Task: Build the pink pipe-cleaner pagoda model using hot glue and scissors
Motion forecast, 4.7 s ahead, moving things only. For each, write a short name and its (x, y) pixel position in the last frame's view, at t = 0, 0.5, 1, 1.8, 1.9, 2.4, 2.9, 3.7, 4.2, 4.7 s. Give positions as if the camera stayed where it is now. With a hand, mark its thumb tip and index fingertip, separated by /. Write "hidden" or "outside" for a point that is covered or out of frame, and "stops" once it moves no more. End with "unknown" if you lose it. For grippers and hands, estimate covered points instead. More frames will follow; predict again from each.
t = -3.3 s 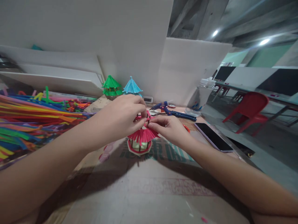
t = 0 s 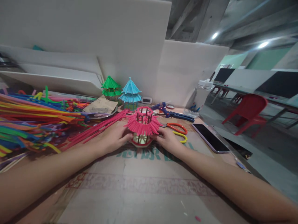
pink pipe-cleaner pagoda: (142, 127) (142, 126) (139, 124) (141, 125) (140, 126) (142, 125) (142, 125) (138, 129) (140, 134) (140, 134)
right hand: (151, 135)/(149, 137) (153, 135)/(149, 136) (162, 123)/(158, 122) (163, 123)/(164, 125) (160, 122)/(161, 122) (157, 116)/(158, 117) (153, 121)/(154, 122) (153, 119)/(149, 107) (145, 127)/(143, 117) (145, 126)/(145, 127)

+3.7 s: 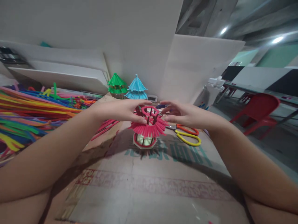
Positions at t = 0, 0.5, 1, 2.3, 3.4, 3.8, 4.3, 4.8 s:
pink pipe-cleaner pagoda: (147, 128) (151, 133) (151, 134) (154, 136) (148, 127) stops
left hand: (147, 122)/(154, 104) (149, 129)/(154, 108) (155, 112)/(153, 113) (159, 119)/(157, 121) (144, 116)/(147, 105) (142, 116)/(148, 104) (147, 116)/(146, 115) (148, 116)/(152, 107)
right hand: (163, 118)/(158, 106) (156, 127)/(154, 116) (155, 125)/(155, 127) (157, 125)/(156, 127) (166, 125)/(155, 112) (161, 113)/(157, 109) (157, 116)/(151, 113) (158, 115)/(151, 107)

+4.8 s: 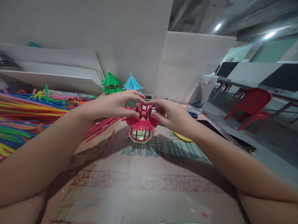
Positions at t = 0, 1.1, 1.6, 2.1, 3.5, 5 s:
left hand: (142, 114)/(146, 106) (160, 107)/(172, 95) (140, 93)/(141, 87) unknown
right hand: (152, 113)/(145, 106) (157, 100)/(156, 107) (208, 58)/(204, 66) (177, 88)/(179, 93) (149, 121)/(149, 118) (159, 102)/(156, 98)

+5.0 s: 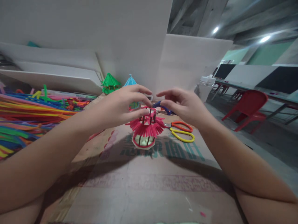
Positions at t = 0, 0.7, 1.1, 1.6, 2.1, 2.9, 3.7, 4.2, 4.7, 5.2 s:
left hand: (149, 111)/(150, 110) (149, 123)/(151, 99) (146, 125)/(151, 99) (147, 125)/(152, 102) (148, 124)/(150, 102) (147, 122)/(149, 102) (143, 104)/(144, 89) (148, 106)/(146, 91) (144, 100)/(146, 86) (139, 95)/(140, 98)
right hand: (158, 103)/(155, 99) (168, 98)/(168, 102) (153, 122)/(149, 120) (157, 112)/(159, 118) (181, 88)/(187, 95) (197, 86)/(193, 96) (162, 113)/(161, 114) (161, 120)/(159, 122) (176, 100)/(175, 100) (175, 96)/(171, 97)

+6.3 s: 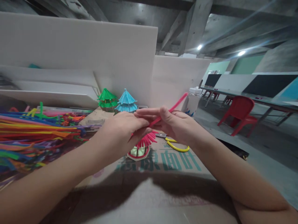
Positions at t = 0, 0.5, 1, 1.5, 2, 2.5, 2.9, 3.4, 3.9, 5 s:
single pink pipe cleaner: (167, 113) (168, 111) (164, 116) (157, 121) (208, 85) (179, 101) (173, 105) (159, 117) (157, 124) (148, 115)
left hand: (148, 125)/(145, 132) (147, 122)/(143, 116) (148, 127)/(155, 124) (147, 125)/(149, 130) (112, 95)/(107, 105) (134, 121)/(135, 111) (142, 134)/(147, 114) (143, 132)/(149, 119) (144, 126)/(146, 110) (124, 104)/(129, 104)
right hand: (160, 106)/(137, 113) (168, 92)/(136, 106) (160, 99)/(132, 107) (160, 100)/(131, 111) (206, 65)/(186, 89) (166, 96)/(162, 108) (158, 103)/(158, 112) (154, 119)/(149, 117) (151, 117)/(150, 117) (150, 115)/(152, 116)

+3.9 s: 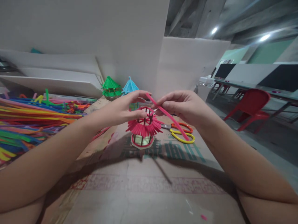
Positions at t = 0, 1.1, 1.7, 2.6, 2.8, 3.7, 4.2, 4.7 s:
single pink pipe cleaner: (165, 113) (155, 103) (155, 105) (149, 113) stops
left hand: (150, 115)/(152, 98) (129, 91)/(134, 91) (123, 95)/(131, 96) (149, 122)/(152, 106) (149, 122)/(152, 106) (147, 114)/(145, 115) (147, 116)/(146, 115) (148, 120)/(143, 120)
right hand: (159, 105)/(157, 105) (157, 103)/(159, 105) (157, 105)/(157, 107) (156, 112)/(150, 114) stops

